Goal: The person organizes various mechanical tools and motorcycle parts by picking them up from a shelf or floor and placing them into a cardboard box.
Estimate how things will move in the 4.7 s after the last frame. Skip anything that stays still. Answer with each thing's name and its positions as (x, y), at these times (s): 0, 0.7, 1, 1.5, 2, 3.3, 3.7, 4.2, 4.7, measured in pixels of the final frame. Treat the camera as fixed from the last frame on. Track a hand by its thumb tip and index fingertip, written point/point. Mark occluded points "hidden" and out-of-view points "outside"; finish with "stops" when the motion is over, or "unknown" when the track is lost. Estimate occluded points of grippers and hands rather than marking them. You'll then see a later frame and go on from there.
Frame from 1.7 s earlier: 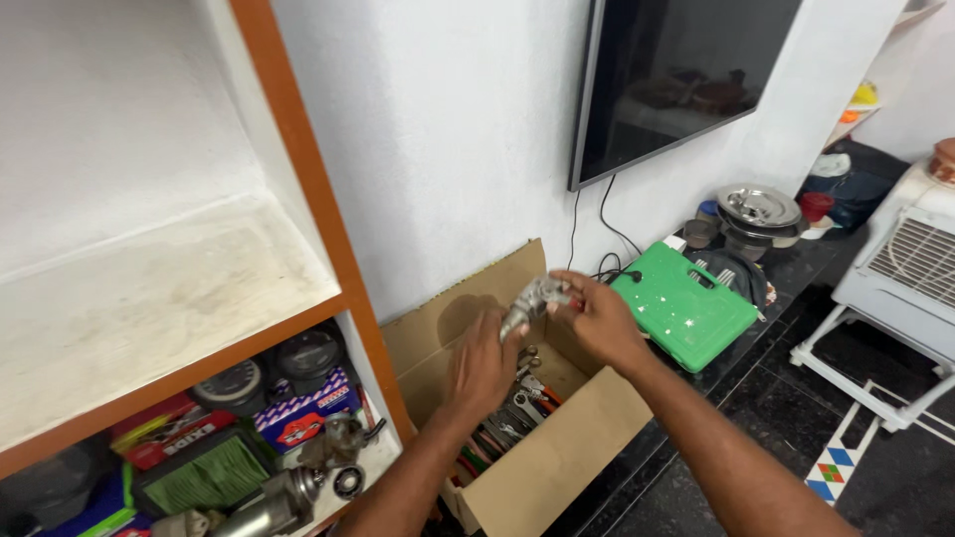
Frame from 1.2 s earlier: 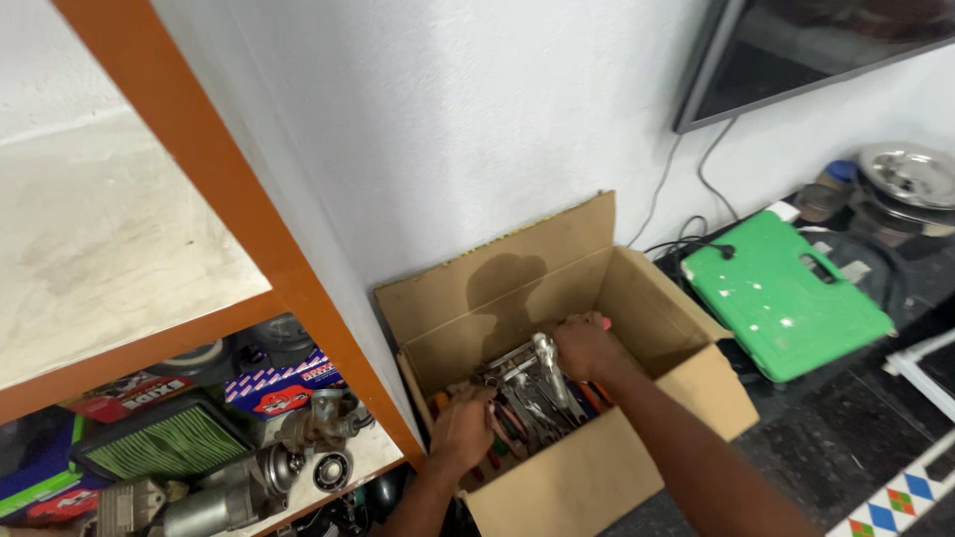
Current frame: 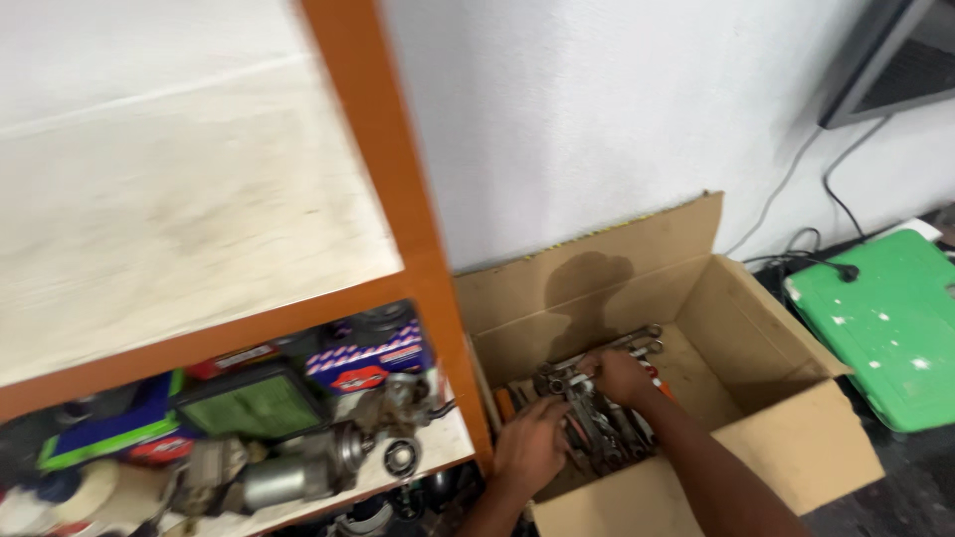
silver metal wrench tool: (583, 397) (600, 403) (607, 406) stops
black twin-dial gauge cluster with marked dials and cable: (366, 319) (366, 319) (366, 319) (328, 312) (326, 294) (288, 341) (319, 417) (482, 500) (643, 390)
left hand: (553, 435)/(567, 408) (395, 454)/(406, 439) (271, 405)/(261, 372) (247, 351)/(192, 313) (254, 327)/(209, 296) (214, 377)/(187, 342) (235, 467)/(200, 431) outside (567, 429)/(564, 382)
right hand: (601, 379)/(585, 368) (520, 379)/(503, 380) (342, 376)/(353, 330) (357, 347)/(410, 308) (354, 334)/(417, 299) (337, 415)/(382, 359) (376, 490)/(449, 450) (540, 533)/(649, 525) (677, 419)/(740, 376)

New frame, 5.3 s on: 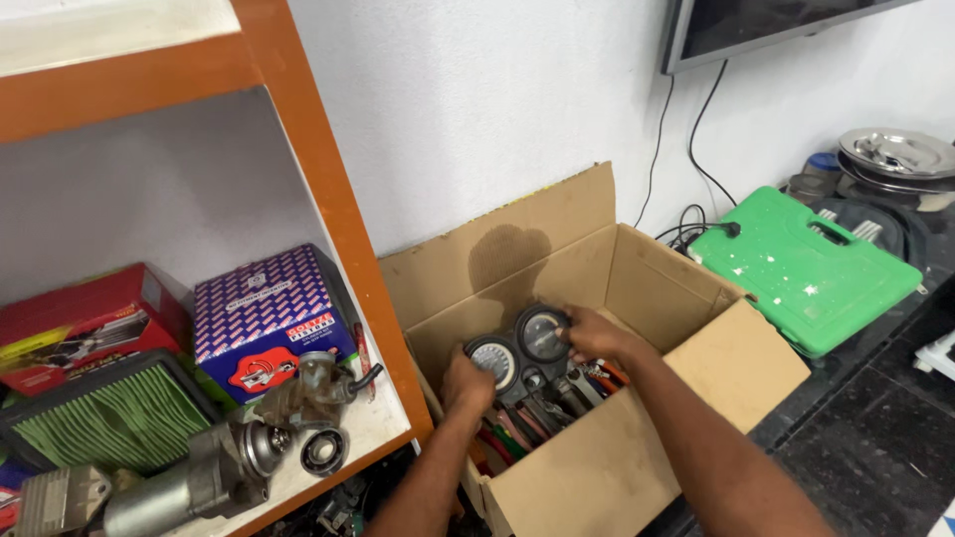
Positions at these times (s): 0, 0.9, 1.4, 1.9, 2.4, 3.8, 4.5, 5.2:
black twin-dial gauge cluster with marked dials and cable: (518, 354) (492, 381) (493, 373) stops
silver cylindrical starter motor: (191, 486) (191, 486) (191, 486) (191, 486) (191, 486) (129, 514) outside (570, 373)
left hand: (487, 375)/(469, 349) (478, 390)/(456, 372) (485, 385)/(465, 350) (515, 355)/(504, 320) outside/(182, 451) outside/(29, 532) outside (559, 416)/(548, 359)
right hand: (558, 332)/(555, 318) (525, 397)/(522, 366) (535, 378)/(523, 368) (520, 324)/(512, 310) (340, 397)/(323, 387) outside/(90, 479) outside (606, 408)/(580, 330)

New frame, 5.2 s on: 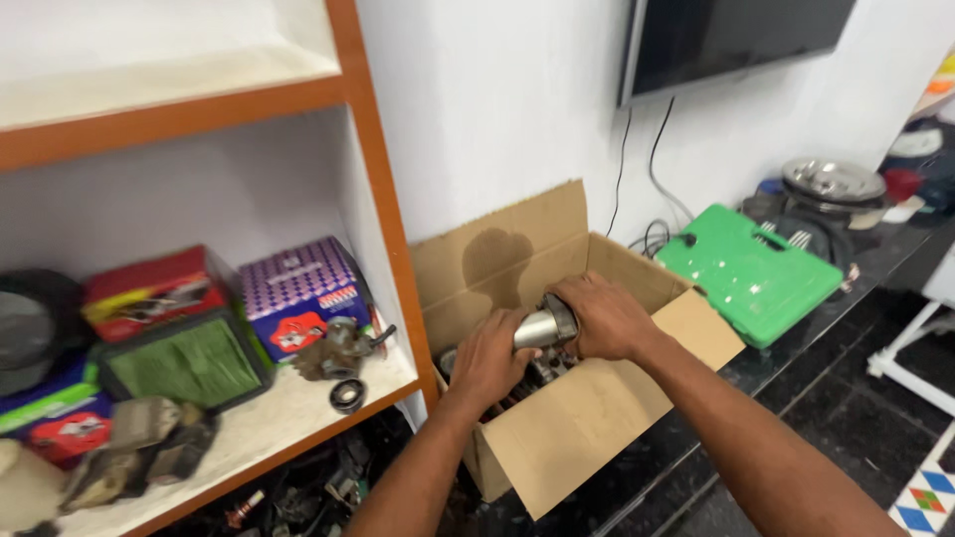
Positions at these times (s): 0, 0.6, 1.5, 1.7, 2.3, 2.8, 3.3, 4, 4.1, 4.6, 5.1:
silver cylindrical starter motor: (543, 327) (515, 362) (519, 364) (523, 334) (560, 309) (579, 313) (579, 310) (571, 312) (569, 313) (562, 315) (562, 315)
left hand: (533, 355)/(526, 311) (510, 379)/(503, 349) (510, 380)/(502, 359) (518, 349)/(499, 325) (529, 362)/(514, 320) (525, 365)/(507, 329) (530, 361)/(511, 329) (534, 310)/(524, 288) (521, 294)/(519, 278) (331, 311)/(322, 293) (88, 369)/(62, 337)
right hand: (570, 350)/(550, 290) (540, 373)/(521, 335) (536, 373)/(518, 339) (543, 351)/(533, 317) (557, 323)/(572, 326) (577, 319)/(607, 317) (578, 318)/(592, 316) (556, 277)/(544, 274) (539, 272)/(528, 268) (364, 292)/(351, 295) (168, 345)/(149, 307)

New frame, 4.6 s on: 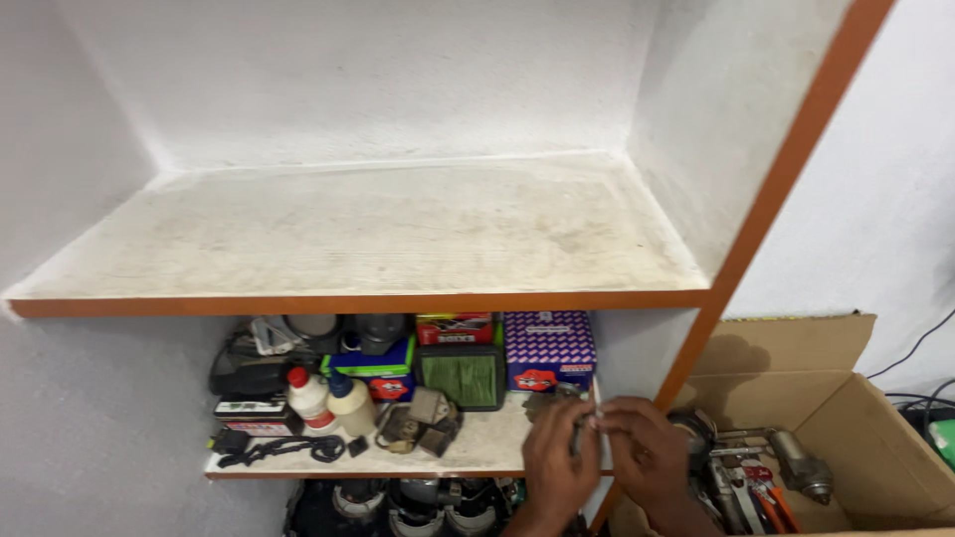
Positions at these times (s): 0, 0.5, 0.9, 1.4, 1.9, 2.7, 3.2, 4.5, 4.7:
black twin-dial gauge cluster with one blank dial: (346, 330) (346, 330) (346, 330) (351, 328) (347, 323) (497, 396) (730, 492) (706, 425) (698, 422)
left hand: (591, 427)/(590, 408) (418, 385)/(410, 356) (350, 354)/(349, 332) (318, 334)/(296, 304) (293, 313)/(283, 300) (415, 422)/(403, 405) (609, 501)/(589, 441) (668, 438)/(641, 412) (667, 439)/(636, 410)
right hand: (622, 417)/(611, 416) (462, 383)/(458, 348) (399, 346)/(407, 309) (392, 344)/(417, 320) (400, 332)/(426, 303) (560, 444)/(578, 382) outside/(872, 463) (760, 447)/(763, 422) (750, 448)/(753, 417)

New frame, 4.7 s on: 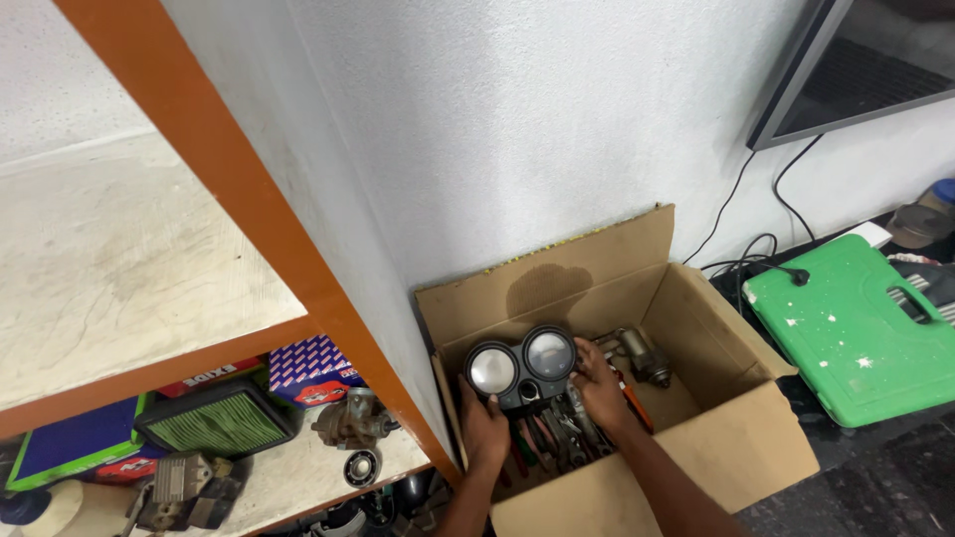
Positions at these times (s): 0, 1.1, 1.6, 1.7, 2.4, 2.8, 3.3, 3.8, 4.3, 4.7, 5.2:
left hand: (491, 395)/(459, 373) (492, 407)/(460, 375) (492, 409)/(459, 378) (492, 410)/(460, 377) (507, 428)/(477, 382) (495, 471)/(479, 417) outside/(303, 489) outside outside (95, 524)/(102, 482) (140, 519)/(143, 470)
right hand: (572, 375)/(574, 341) (561, 378)/(554, 348) (577, 377)/(568, 350) (575, 378)/(566, 349) (585, 372)/(576, 367) (558, 384)/(549, 381) (465, 441)/(450, 442) (155, 516)/(126, 527) (55, 512)/(41, 498) (177, 506)/(173, 462) outside/(144, 477)

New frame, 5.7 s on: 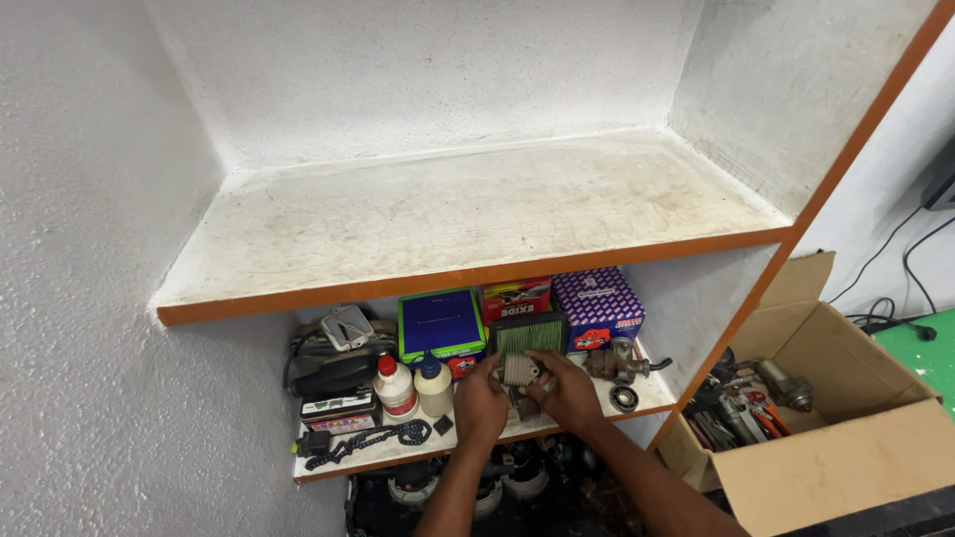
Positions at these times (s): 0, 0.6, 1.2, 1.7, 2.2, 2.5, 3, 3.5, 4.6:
small finned metal regulator with wire: (518, 368) (594, 340) (772, 363) (812, 352) (768, 374) (749, 361) (723, 371) (726, 373) hidden
left hand: (493, 383)/(497, 352) (545, 374)/(557, 344) (728, 403)/(730, 364) (787, 385)/(768, 347) (757, 416)/(743, 391) (778, 413)/(747, 384) (784, 405)/(762, 381) (779, 409)/(755, 378) (799, 349)/(782, 321)
right hand: (524, 395)/(526, 353) (591, 362)/(609, 325) (780, 396)/(789, 349) (824, 367)/(827, 338) (778, 380)/(770, 361) (757, 366)/(753, 351) (733, 373)/(726, 361) (746, 356)/(748, 343) (836, 287)/(817, 291)

